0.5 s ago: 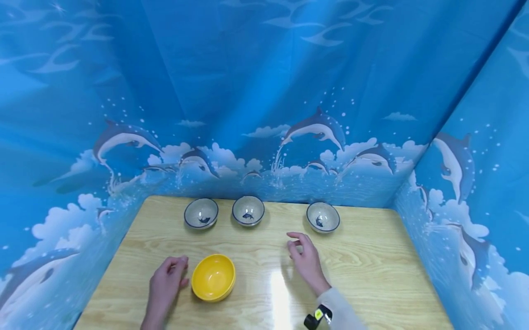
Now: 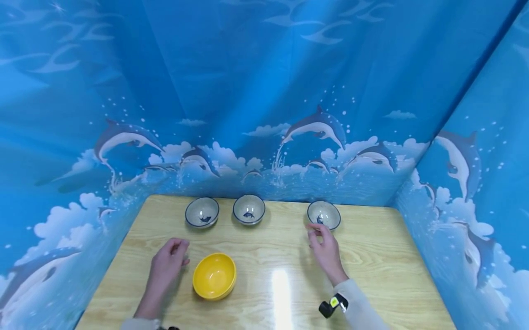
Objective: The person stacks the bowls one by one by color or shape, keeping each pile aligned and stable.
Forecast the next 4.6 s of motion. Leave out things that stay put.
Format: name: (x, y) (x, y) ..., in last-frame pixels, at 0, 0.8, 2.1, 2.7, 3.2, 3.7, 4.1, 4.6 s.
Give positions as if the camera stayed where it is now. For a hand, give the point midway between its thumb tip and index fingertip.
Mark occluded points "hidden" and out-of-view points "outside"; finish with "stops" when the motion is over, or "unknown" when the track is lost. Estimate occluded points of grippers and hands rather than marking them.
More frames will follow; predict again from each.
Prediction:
blue-rimmed ceramic fish bowl: (324, 216) (324, 216) (323, 216) (326, 221) (329, 235) (333, 250) (336, 261) (338, 275)
left hand: (186, 241) (204, 219) (232, 202) (236, 204) stops
right hand: (309, 228) (332, 220) (338, 216) (340, 224) (344, 236) (348, 250) (351, 260) (352, 274)

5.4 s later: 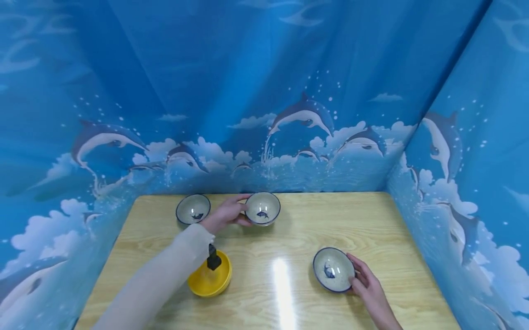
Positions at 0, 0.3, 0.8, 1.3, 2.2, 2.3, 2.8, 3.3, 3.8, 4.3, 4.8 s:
blue-rimmed ceramic fish bowl: (262, 209) (275, 215) (295, 229) (307, 239) (325, 258) (326, 259) (329, 261) (333, 266) stops
left hand: (249, 201) (262, 206) (283, 216) (295, 226) (314, 244) (314, 245) (315, 248) (322, 251) stops

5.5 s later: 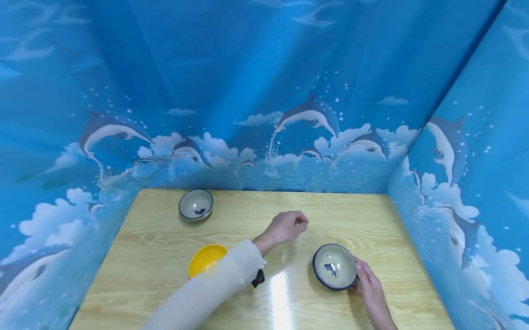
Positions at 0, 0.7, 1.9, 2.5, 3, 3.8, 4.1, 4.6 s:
blue-rimmed ceramic fish bowl: (196, 205) (196, 205) (196, 205) (197, 204) (196, 204) (197, 204) (199, 206) (215, 204)
left hand: (307, 224) (249, 189) (187, 188) (184, 196) (183, 201) (182, 203) (184, 203) (202, 199)

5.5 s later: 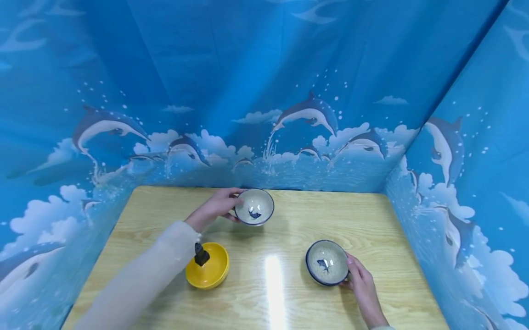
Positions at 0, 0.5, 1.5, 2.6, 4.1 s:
blue-rimmed ceramic fish bowl: (254, 207) (281, 220) (318, 242) (326, 254) (329, 259)
left hand: (245, 196) (272, 209) (309, 229) (318, 240) (319, 243)

